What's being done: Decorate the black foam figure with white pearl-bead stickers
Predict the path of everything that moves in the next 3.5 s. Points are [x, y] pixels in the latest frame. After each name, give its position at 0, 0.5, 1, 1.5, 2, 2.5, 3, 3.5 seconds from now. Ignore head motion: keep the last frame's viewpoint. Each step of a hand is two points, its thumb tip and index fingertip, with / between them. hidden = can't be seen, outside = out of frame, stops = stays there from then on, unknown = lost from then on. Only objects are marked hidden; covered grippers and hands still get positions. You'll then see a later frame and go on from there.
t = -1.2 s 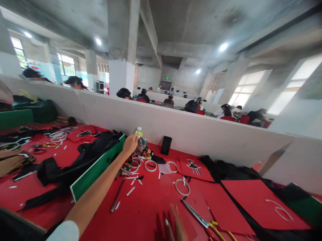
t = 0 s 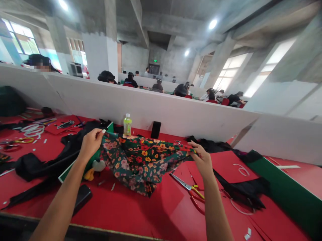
large floral fabric: [142, 161] [156, 160] [151, 191] [152, 184] [156, 188] [161, 187] [158, 192] [147, 184]
right hand: [190, 150]/[188, 151] [213, 160]/[209, 156] [184, 223]/[180, 220] [204, 214]/[203, 205] [165, 199]/[163, 182] [188, 176]/[185, 177] [146, 176]/[140, 174] [163, 188]/[160, 189]

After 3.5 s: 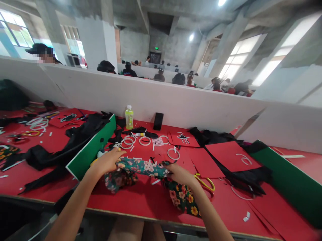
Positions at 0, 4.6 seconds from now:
large floral fabric: [150, 173] [159, 172]

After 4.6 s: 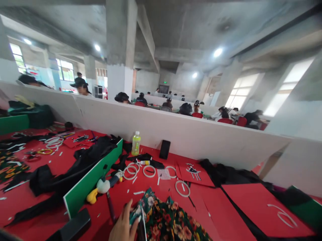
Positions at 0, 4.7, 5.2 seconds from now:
large floral fabric: [164, 220] outside [184, 228]
left hand: [133, 218]/[133, 203] outside/[186, 221] [162, 197]/[165, 199]

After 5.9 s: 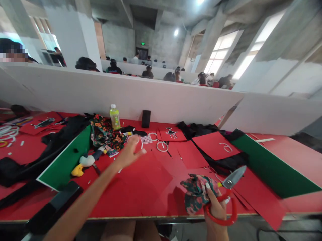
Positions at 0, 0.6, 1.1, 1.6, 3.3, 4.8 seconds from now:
small floral fabric piece: [199, 192] [192, 192] [162, 181] [162, 181] [162, 171] [112, 159]
red and yellow scissors: [224, 191] [220, 190] [199, 188] [170, 208] [196, 191] [199, 181]
left hand: [146, 148]/[141, 138] [150, 156]/[147, 165] [146, 148]/[143, 156] [153, 135]/[149, 141] [158, 172]/[160, 160] [107, 150]/[107, 147]
right hand: [205, 186]/[206, 183] [201, 184]/[204, 186] [194, 190]/[188, 184] [194, 216]/[158, 216] [194, 186]/[187, 192] [171, 177]/[176, 168]

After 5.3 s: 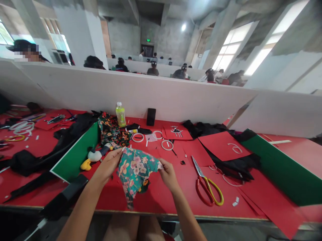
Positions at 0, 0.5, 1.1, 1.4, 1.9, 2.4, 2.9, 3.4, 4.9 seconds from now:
small floral fabric piece: [137, 172] [153, 181] [164, 181] [163, 181] [170, 177] [155, 182] [154, 182] [158, 187] [150, 176]
long dark flat tool: [107, 168] [107, 168] [112, 164] [107, 158] stops
left hand: [127, 150]/[129, 157] [137, 189]/[142, 181] [108, 167]/[110, 164] [135, 173]/[134, 164] [138, 175]/[141, 177] [150, 189]/[149, 174] [148, 181]/[151, 181] [124, 158]/[123, 163] [122, 196]/[127, 192]
right hand: [156, 166]/[149, 164] [171, 178]/[166, 177] [188, 174]/[186, 179] [187, 173]/[184, 172] [200, 168]/[198, 176] [178, 168]/[173, 168] [170, 189]/[171, 177] [206, 189]/[201, 186] [173, 194]/[166, 185]

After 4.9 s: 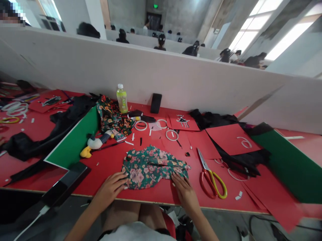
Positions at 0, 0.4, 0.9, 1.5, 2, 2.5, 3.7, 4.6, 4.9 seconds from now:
small floral fabric piece: [153, 167] [155, 173] [156, 186] [155, 179] [156, 168] [155, 168] [156, 168] [151, 169] [151, 169]
left hand: [124, 185]/[129, 181] [114, 194]/[122, 190] [112, 211]/[122, 204] [125, 170]/[125, 176] [128, 151]/[129, 148] [149, 164]/[149, 154] [137, 166]/[136, 154] [123, 167]/[122, 155] [124, 167]/[123, 155]
right hand: [176, 186]/[169, 177] [189, 197]/[178, 190] [196, 217]/[189, 220] [187, 180]/[181, 178] [182, 152]/[185, 146] [164, 167]/[164, 156] [173, 167]/[173, 156] [179, 169]/[180, 158] [176, 151]/[177, 143]

